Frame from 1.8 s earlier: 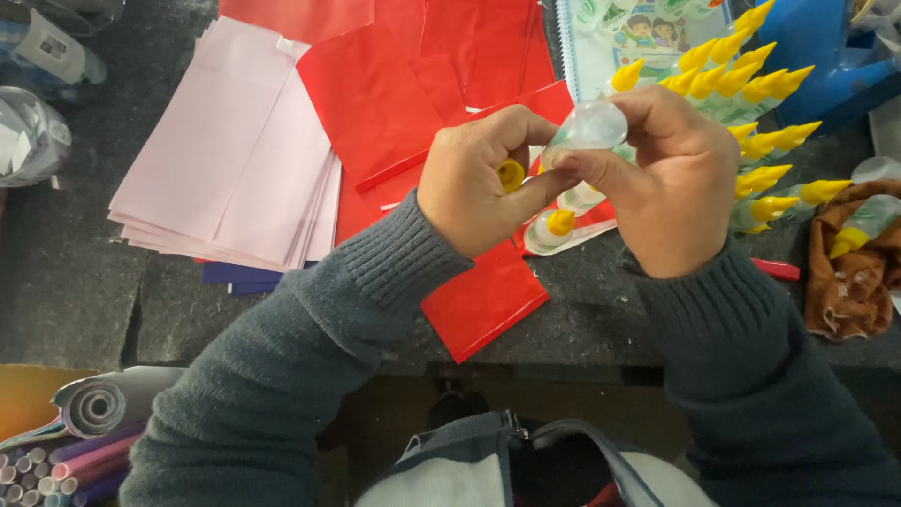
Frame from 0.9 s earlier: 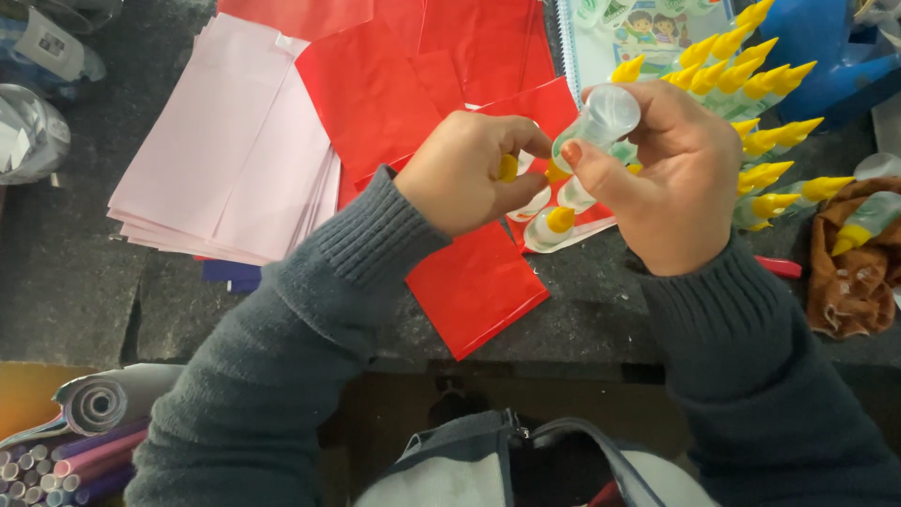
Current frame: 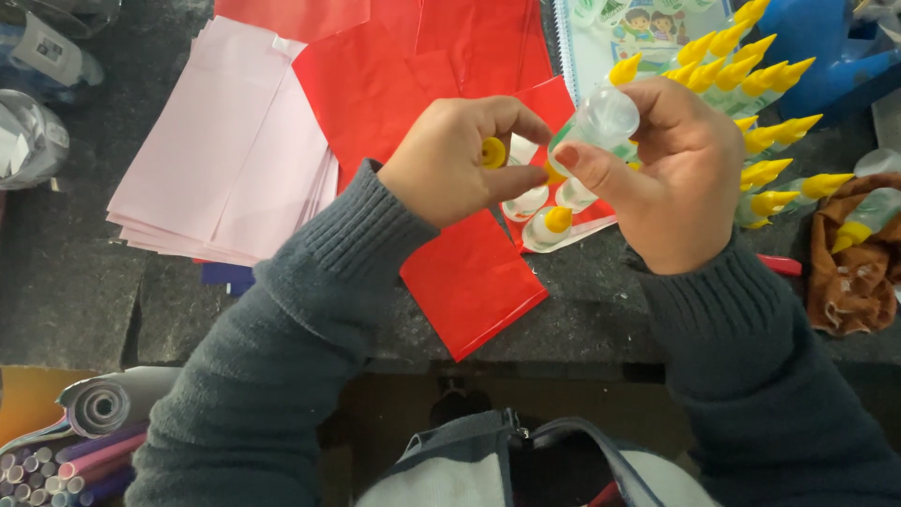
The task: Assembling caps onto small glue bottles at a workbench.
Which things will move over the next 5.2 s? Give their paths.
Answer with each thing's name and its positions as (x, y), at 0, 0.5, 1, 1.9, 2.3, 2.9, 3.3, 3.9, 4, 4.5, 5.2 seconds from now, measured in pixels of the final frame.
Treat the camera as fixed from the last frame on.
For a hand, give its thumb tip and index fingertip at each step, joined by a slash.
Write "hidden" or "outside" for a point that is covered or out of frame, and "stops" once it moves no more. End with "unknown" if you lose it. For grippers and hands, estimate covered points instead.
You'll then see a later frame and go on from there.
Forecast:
large clear glue bottle with yellow nozzle: (594, 131) (578, 137) (589, 126) (718, 55) (791, 83) outside outside outside outside (879, 128) outside
yellow nozzle cap: (491, 152) (497, 158) (486, 150) (480, 133) (506, 157) (534, 155) (540, 158) (535, 148) (536, 147) (539, 152) (556, 153)
left hand: (540, 184)/(543, 139) (560, 178)/(560, 131) (534, 174)/(543, 107) (531, 169)/(500, 135) (505, 181)/(524, 157) (524, 179)/(543, 171) (531, 176)/(534, 164) (524, 166)/(534, 153) (524, 167)/(534, 154) (529, 169)/(536, 155) (541, 172)/(546, 162)
right hand: (569, 151)/(597, 128) (559, 152)/(580, 119) (569, 141)/(595, 118) (706, 72)/(714, 41) (725, 102)/(745, 54) (841, 183)/(866, 145) (856, 199)/outside (797, 159)/(857, 120) (789, 155)/(851, 120) (755, 163)/(815, 117) (847, 154)/outside

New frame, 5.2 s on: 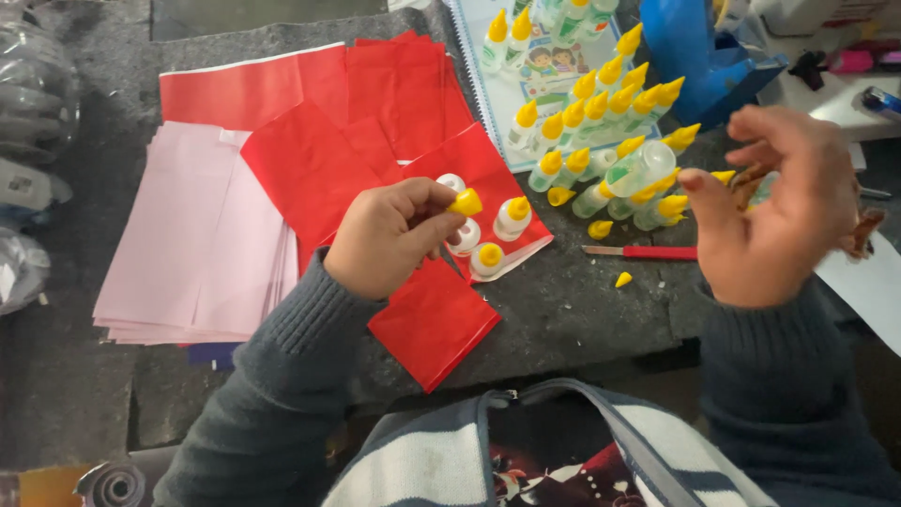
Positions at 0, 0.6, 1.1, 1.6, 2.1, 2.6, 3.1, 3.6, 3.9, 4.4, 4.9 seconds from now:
yellow nozzle cap: (466, 203) (505, 184) (522, 183) (502, 196) (494, 229) (507, 227) (508, 236) (513, 240) (508, 241) (504, 242) (478, 208)
small clear glue bottle: (463, 237) (463, 237) (456, 237) (453, 232) (465, 248) (468, 251) (467, 253) (473, 254) (469, 256) (473, 254) (445, 232)
left hand: (455, 221)/(461, 211) (444, 232)/(445, 207) (458, 259)/(456, 223) (453, 262)/(458, 215) (462, 280)/(486, 230) (458, 271)/(492, 235) (464, 279)/(490, 233) (472, 293)/(494, 231) (472, 297)/(495, 231) (496, 303)/(490, 226) (476, 273)/(450, 197)
right hand: (675, 173)/(734, 125) (509, 205)/(499, 172) (523, 209)/(523, 167) (513, 223)/(505, 181) (505, 241)/(496, 218) (498, 246)/(507, 215) (504, 259)/(498, 221) (508, 278)/(502, 216) (504, 264)/(505, 226) (501, 264)/(504, 236) (506, 187)/(512, 223)

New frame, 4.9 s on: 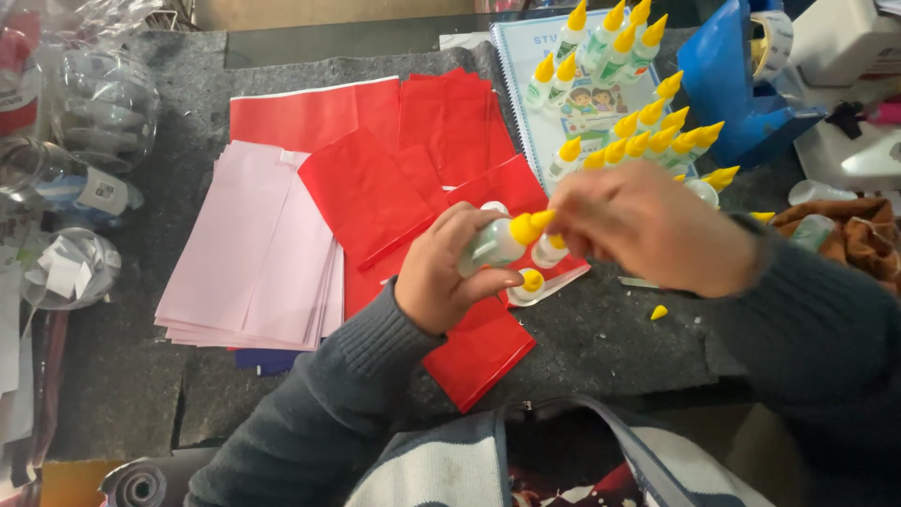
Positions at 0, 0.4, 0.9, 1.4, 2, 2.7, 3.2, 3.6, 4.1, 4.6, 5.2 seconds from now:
yellow nozzle cap: (529, 225) (528, 233) (510, 213) (631, 136) outside outside (668, 4) (664, 28) stops
small clear glue bottle: (491, 246) (492, 252) (474, 240) (559, 169) (615, 19) (605, 22) (651, 39) (645, 59) stops
small glue bottle with yellow cap: (660, 97) (660, 97) (660, 97) (660, 97) (660, 97) (660, 97) (660, 97) (660, 97) (670, 67) (646, 61) (617, 69)
left hand: (520, 287)/(501, 213) (522, 290)/(510, 236) (517, 277)/(488, 215) (501, 261)/(499, 229) (500, 260)/(504, 246) (501, 271)/(504, 260) (512, 281)/(493, 275) (510, 276)/(502, 268) (512, 274)/(504, 266) (511, 275)/(504, 266) (504, 271)/(496, 263)
right hand: (559, 207)/(559, 242) (548, 236)/(544, 218) (573, 204)/(577, 192) (599, 180)/(601, 129) (616, 27)/(630, 8) (615, 32)/(627, 13) (669, 56)/(679, 34) (673, 57)/(717, 41) (697, 49)/(709, 55) (665, 43)/(671, 47) (640, 49)/(648, 52)

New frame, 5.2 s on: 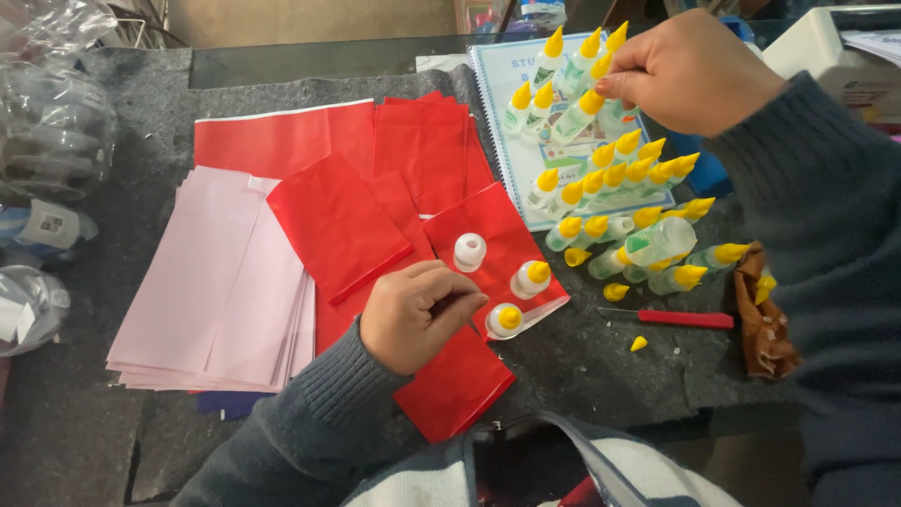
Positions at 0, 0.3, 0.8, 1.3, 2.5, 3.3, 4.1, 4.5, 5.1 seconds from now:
small glue bottle with yellow cap: (579, 115) (504, 209) (468, 260) (462, 270) (464, 272) (463, 272) (446, 241) (468, 201) (473, 205)
left hand: (478, 304)/(470, 296) (459, 282)/(445, 227) (465, 292)/(465, 255) (475, 299)/(452, 258) (474, 298)/(453, 254) (470, 296)/(464, 257) (455, 257)/(442, 221) (481, 216)/(470, 189) (483, 217)/(472, 198)
right hand: (604, 85)/(612, 88) (551, 174)/(539, 164) (528, 203)/(546, 216) (490, 241)/(523, 262) (513, 271)/(502, 246) (509, 274)/(508, 254) (486, 250)/(482, 214) (470, 234)/(469, 207) (476, 231)/(475, 206)

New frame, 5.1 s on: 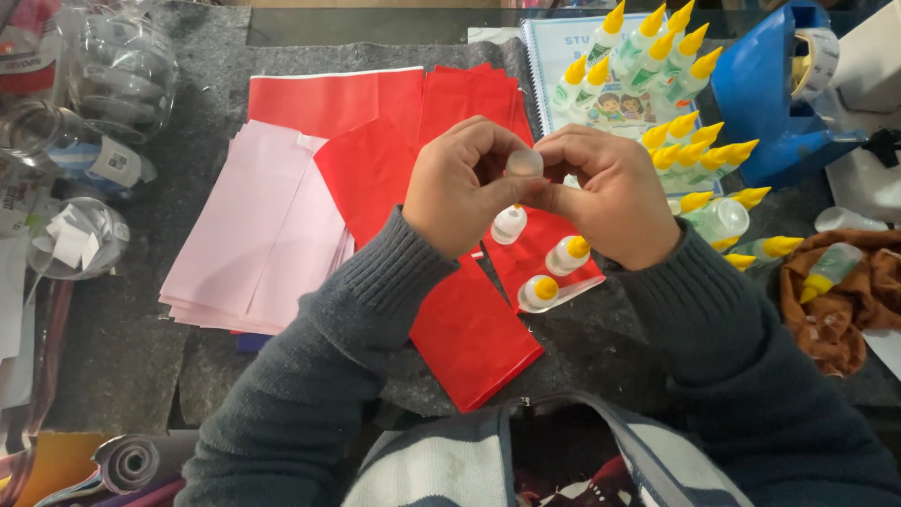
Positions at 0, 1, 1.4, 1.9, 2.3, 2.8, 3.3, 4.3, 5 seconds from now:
small glue bottle with yellow cap: (524, 169) (523, 171) (529, 167) (533, 166) (530, 157) (532, 158) (541, 162) (536, 172) (535, 172)
left hand: (531, 184)/(521, 164) (536, 187)/(523, 162) (533, 184)/(531, 156) (523, 162)/(537, 124) (533, 175)/(535, 127) (531, 170)/(522, 107) (536, 180)/(537, 150) (529, 179)/(522, 169) (529, 181)/(522, 170)
right hand: (523, 197)/(524, 171) (527, 194)/(525, 173) (530, 197)/(531, 169) (551, 178)/(536, 165) (541, 185)/(539, 162) (534, 186)/(538, 151) (538, 190)/(542, 154) (531, 190)/(537, 169) (530, 187)/(536, 170)

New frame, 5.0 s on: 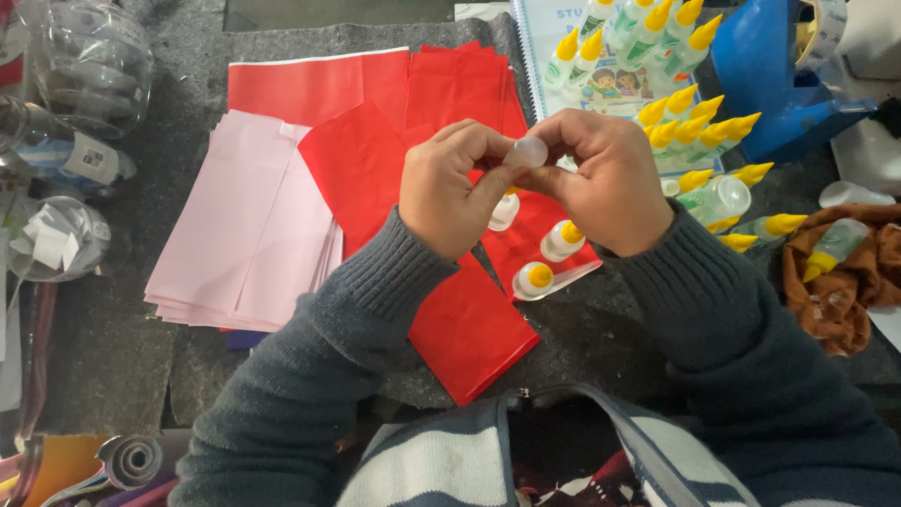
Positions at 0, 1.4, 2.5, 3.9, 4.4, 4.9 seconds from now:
small glue bottle with yellow cap: (525, 156) (543, 135) (527, 145) (524, 156) stops
left hand: (519, 166)/(511, 154) (518, 185)/(522, 148) (517, 176)/(516, 150) (508, 195)/(501, 178) (524, 183)/(525, 115) (522, 181)/(520, 113)
right hand: (520, 172)/(526, 154) (543, 150)/(549, 131) (523, 160)/(529, 141) (517, 175)/(518, 149) (532, 160)/(520, 148) (533, 160)/(523, 143)

